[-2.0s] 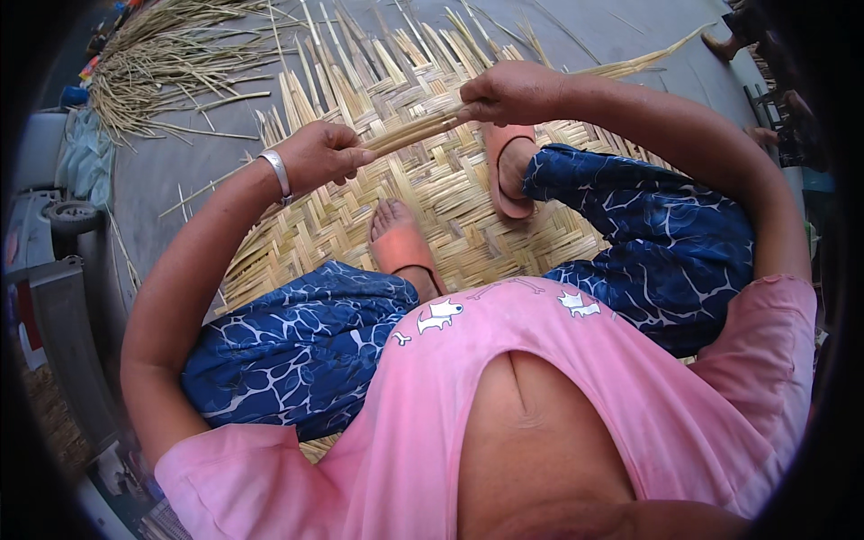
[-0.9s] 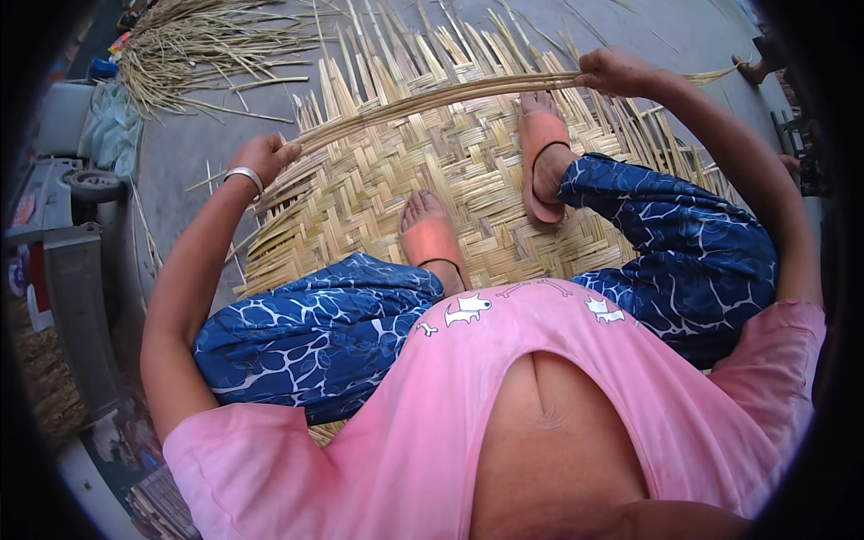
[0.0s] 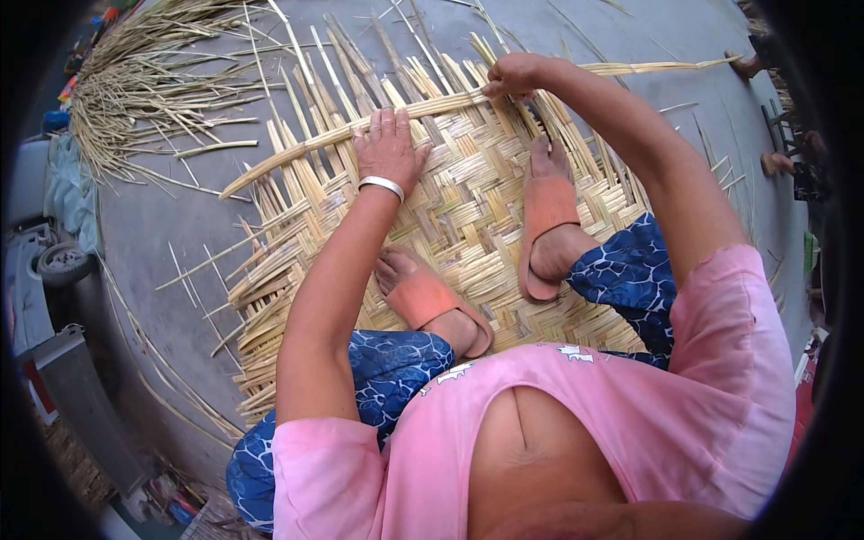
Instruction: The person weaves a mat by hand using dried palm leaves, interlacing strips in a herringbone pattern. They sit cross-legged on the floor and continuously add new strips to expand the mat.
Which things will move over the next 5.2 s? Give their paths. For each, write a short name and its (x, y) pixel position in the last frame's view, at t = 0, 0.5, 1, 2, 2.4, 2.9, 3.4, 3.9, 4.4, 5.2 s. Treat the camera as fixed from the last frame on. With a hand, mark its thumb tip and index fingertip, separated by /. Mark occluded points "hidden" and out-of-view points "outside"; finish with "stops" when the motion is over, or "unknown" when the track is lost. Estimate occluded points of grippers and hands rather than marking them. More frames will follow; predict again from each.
wide dried palm strip: (445, 104) (432, 110) (468, 103) (424, 214) (322, 220) (349, 196) (353, 205) (337, 188) stops
tapered dried palm strip piece: hidden hidden hidden hidden (623, 112) (595, 113) stops
left hand: (427, 144)/(404, 109) (427, 144)/(404, 122) (452, 116)/(439, 97) (491, 166)/(481, 166) (456, 127)/(452, 139) (399, 122)/(389, 131) (380, 178)/(367, 192) (333, 119)/(338, 123) (322, 118)/(327, 115) (310, 118)/(312, 115)
right hand: (486, 91)/(508, 95) (485, 89)/(501, 83) (484, 100)/(498, 98) (515, 166)/(511, 161) (480, 157)/(484, 142) (382, 145)/(376, 153) (410, 129)/(406, 138) (355, 102)/(363, 100) (339, 106)/(348, 96) (327, 102)/(333, 103)

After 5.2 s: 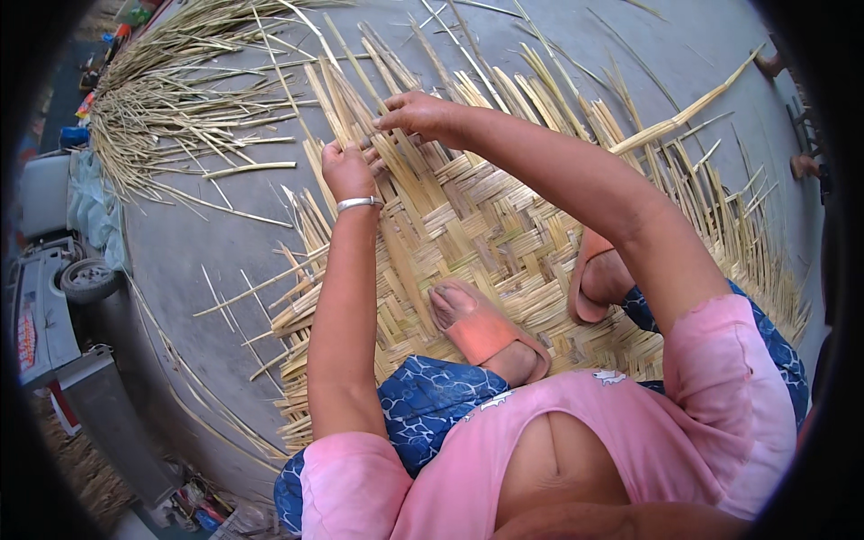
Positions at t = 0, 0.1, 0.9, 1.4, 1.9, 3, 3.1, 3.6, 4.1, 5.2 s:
wide dried palm strip: (383, 216) (382, 215) (366, 178) (365, 180) (371, 181) (364, 181) (365, 186) (377, 182) (413, 167) (378, 196)
left hand: (350, 139)/(352, 135) (349, 140)/(352, 137) (380, 131)/(384, 127) (377, 131)/(381, 130) (381, 134)/(383, 129) (393, 142)/(398, 138) (395, 149)/(402, 145) (373, 177)/(367, 189) (410, 157)/(405, 152) (481, 118)/(464, 124)
right hand: (371, 123)/(375, 122) (368, 118)/(371, 122) (421, 96)/(422, 91) (421, 119)/(429, 100) (420, 107)/(421, 102) (426, 93)/(425, 91) (439, 80)/(436, 78) (481, 107)/(478, 99) (495, 119)/(500, 102) (465, 72)/(469, 87)

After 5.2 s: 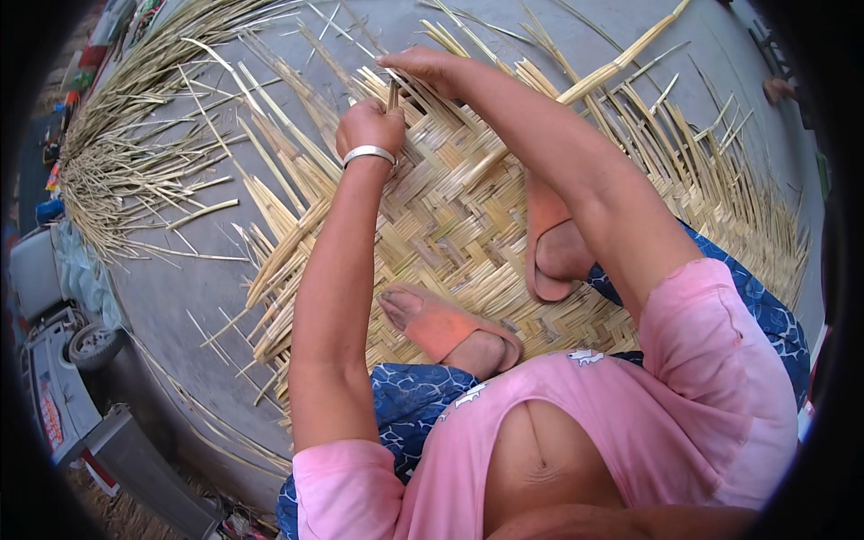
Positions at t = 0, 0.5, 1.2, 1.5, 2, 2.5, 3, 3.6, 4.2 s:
wide dried palm strip: (319, 212) (298, 235) (320, 212) (324, 208) (324, 208) (324, 209) (322, 208) (325, 207) (317, 205)
left hand: (400, 110)/(385, 120) (386, 108)/(384, 112) (388, 136)/(352, 126) (399, 150)/(375, 129) (410, 154)/(393, 131) (411, 148)/(386, 128) (414, 151)/(389, 132) (413, 142)/(373, 128) (302, 199)/(276, 185)
right hand: (374, 67)/(384, 80) (377, 70)/(382, 83) (389, 87)/(384, 78) (395, 97)/(396, 75) (409, 107)/(412, 86) (411, 101)/(412, 83) (419, 108)/(422, 89) (425, 107)/(430, 89) (416, 138)/(387, 119)

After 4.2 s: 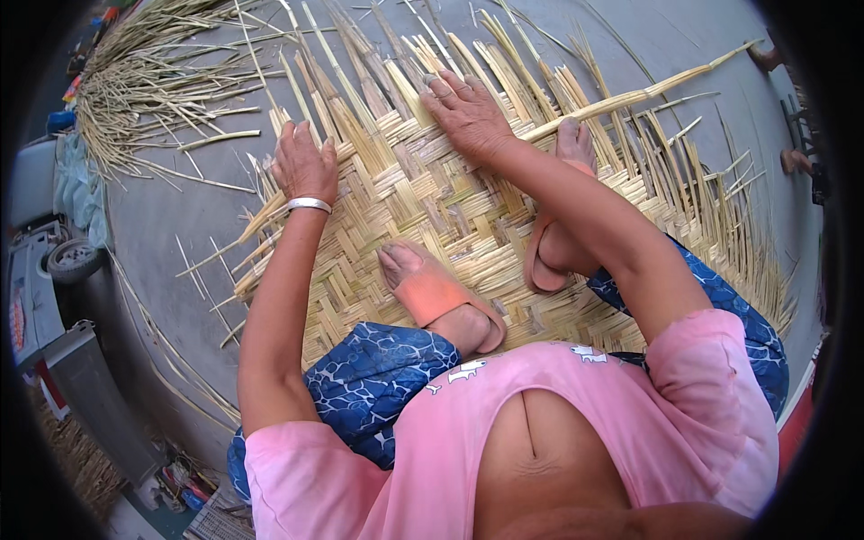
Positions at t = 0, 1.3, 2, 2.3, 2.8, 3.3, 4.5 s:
wide dried palm strip: (337, 154) (282, 198) stops
short brownish dried palm strip: hidden (289, 151) (300, 109) (303, 103) (309, 101) (295, 154) (271, 159)
left hand: (327, 142)/(305, 123) (314, 165)/(307, 167) (315, 161)/(314, 156) (324, 150)/(317, 146) (328, 149)/(325, 147) (308, 149)/(310, 142) (232, 168)/(227, 166)
right hand: (449, 111)/(428, 88) (344, 147)/(343, 143) (341, 137)/(345, 132) (343, 137)/(348, 132) (345, 134)/(350, 130) (349, 151)/(346, 145) (345, 149)/(348, 144)

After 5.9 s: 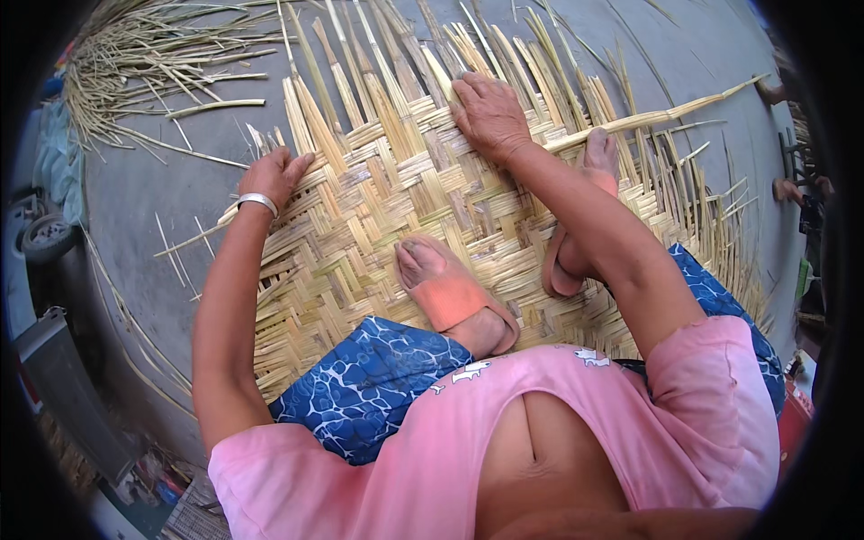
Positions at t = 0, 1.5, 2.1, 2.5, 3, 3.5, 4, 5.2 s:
long thin dried palm strip: (313, 67) (309, 22) (330, 20) (327, 23) outside outside (456, 20) (427, 20)
left hand: (309, 157)/(286, 174) (360, 86)/(359, 97) (365, 89)/(363, 90) (363, 88)/(367, 92) (366, 94)/(371, 95) (362, 90)/(368, 97) (403, 101)/(380, 98) (402, 90)/(388, 86)
right hand: (454, 104)/(462, 87) (458, 109)/(459, 89) (466, 111)/(463, 84) (453, 99)/(449, 73) (341, 58)/(344, 44) (384, 54)/(385, 63) (454, 80)/(459, 87) (412, 59)/(414, 66)

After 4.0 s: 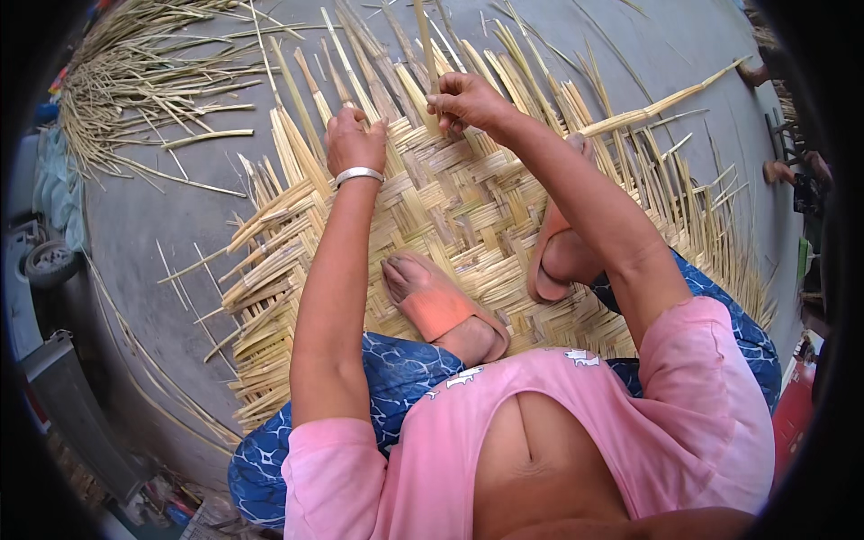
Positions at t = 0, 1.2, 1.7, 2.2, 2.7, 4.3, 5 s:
long thin dried palm strip: (425, 40) (400, 43) (377, 50) (377, 51) (344, 62) (360, 70) (360, 81)
right hand: (429, 99)/(434, 105) (388, 81)/(392, 88) (375, 89)/(379, 90) (374, 91)/(376, 93) (371, 111)/(377, 110) (372, 103)/(375, 101) (379, 109)/(385, 106)

